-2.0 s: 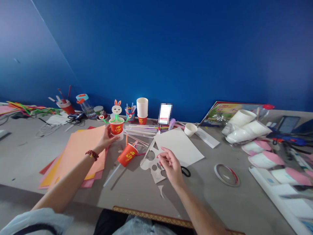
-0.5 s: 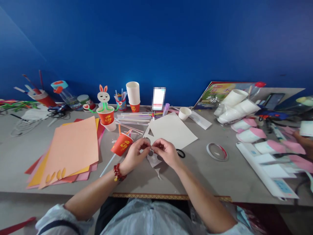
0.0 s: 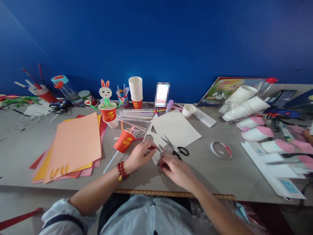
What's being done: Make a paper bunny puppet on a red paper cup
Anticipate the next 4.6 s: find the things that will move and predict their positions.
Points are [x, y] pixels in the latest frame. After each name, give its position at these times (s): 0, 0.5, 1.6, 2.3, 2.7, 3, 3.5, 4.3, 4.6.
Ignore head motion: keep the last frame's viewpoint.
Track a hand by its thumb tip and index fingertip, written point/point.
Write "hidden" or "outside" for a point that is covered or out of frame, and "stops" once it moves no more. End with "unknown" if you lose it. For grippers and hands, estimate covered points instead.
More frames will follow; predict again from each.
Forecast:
red paper cup with straws through it: [124, 142] [124, 142] [124, 142] [124, 142] [124, 142] [124, 142] [124, 142] [126, 140] [109, 134]
small white paper scrap: [160, 171] [161, 171] hidden [203, 129] stops
left hand: [155, 149]/[158, 149] [156, 150]/[158, 151] [149, 141]/[152, 144] [144, 138]/[149, 138] [125, 138]/[130, 136] [110, 131]/[114, 128] [160, 209]/[155, 214] [131, 147]/[123, 127] [115, 139]/[100, 122]
right hand: [165, 167]/[162, 169] [165, 166]/[160, 167] [189, 130]/[185, 129] [171, 149]/[168, 150] [173, 144]/[171, 146] [172, 143]/[171, 145] [169, 143]/[169, 146] [169, 141]/[168, 144] [169, 141]/[168, 143]

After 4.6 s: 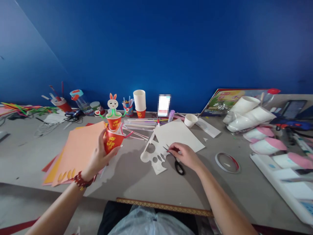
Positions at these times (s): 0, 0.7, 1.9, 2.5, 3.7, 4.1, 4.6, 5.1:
red paper cup with straws through it: [113, 140] [121, 148] stops
round white paper cutout: [145, 157] [145, 157] [142, 158] [142, 158] [159, 156] [161, 160] [160, 164] [161, 155]
left hand: [118, 146]/[107, 129] [139, 165]/[143, 155] [141, 162]/[145, 156] [142, 162]/[145, 153] [160, 157]/[160, 150] [160, 154]/[161, 156] [160, 156]/[159, 160] [159, 155]/[158, 155]
right hand: [170, 150]/[170, 152] [169, 153]/[167, 155] [168, 158]/[165, 160] [169, 157]/[165, 159] [169, 156]/[167, 158] [164, 155]/[169, 161] [162, 156]/[165, 162] [167, 150]/[169, 157]

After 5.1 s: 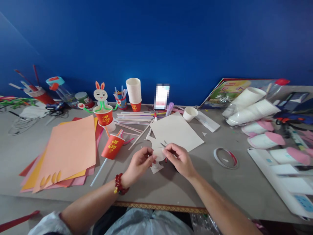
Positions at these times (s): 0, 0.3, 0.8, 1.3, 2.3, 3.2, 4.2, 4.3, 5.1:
left hand: [157, 156]/[155, 155] [157, 155]/[152, 158] [157, 156]/[155, 162] [154, 151]/[152, 158] [157, 155]/[154, 154] [153, 152]/[154, 155] stops
right hand: [165, 149]/[168, 156] [159, 156]/[164, 160] [163, 151]/[168, 159] [161, 153]/[166, 160] [161, 154]/[166, 161] [160, 157]/[165, 163] stops

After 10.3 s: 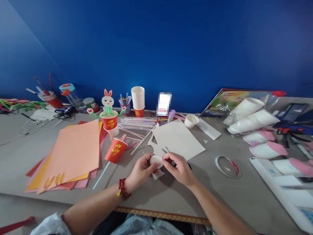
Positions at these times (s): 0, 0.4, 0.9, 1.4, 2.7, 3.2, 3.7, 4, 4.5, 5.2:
left hand: [161, 162]/[158, 161] [157, 157]/[158, 164] [156, 157]/[155, 163] [155, 156]/[154, 161] [157, 159]/[157, 166] [157, 159]/[157, 168] [155, 157]/[157, 163] [158, 160]/[158, 166] [159, 162]/[156, 164] [158, 162]/[156, 150]

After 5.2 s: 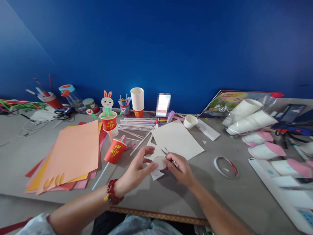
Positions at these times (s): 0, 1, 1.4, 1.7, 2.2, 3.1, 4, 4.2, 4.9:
red paper cup with bunny puppet: [109, 119] [109, 119] [109, 119] [109, 119] [124, 131] [159, 156] [160, 160] stops
round white paper cutout: [160, 163] [158, 162] [157, 161] [156, 161] [155, 167] hidden hidden hidden hidden
left hand: [156, 163]/[155, 151] [159, 159]/[156, 163] [156, 155]/[156, 159] [129, 144]/[124, 132] unknown
right hand: [165, 159]/[168, 166] [163, 159]/[166, 165] [162, 159]/[166, 165] [162, 159]/[166, 166] [159, 163]/[162, 167] [174, 164]/[171, 155] [172, 171]/[175, 170] [172, 172]/[177, 173] [172, 175]/[177, 174]

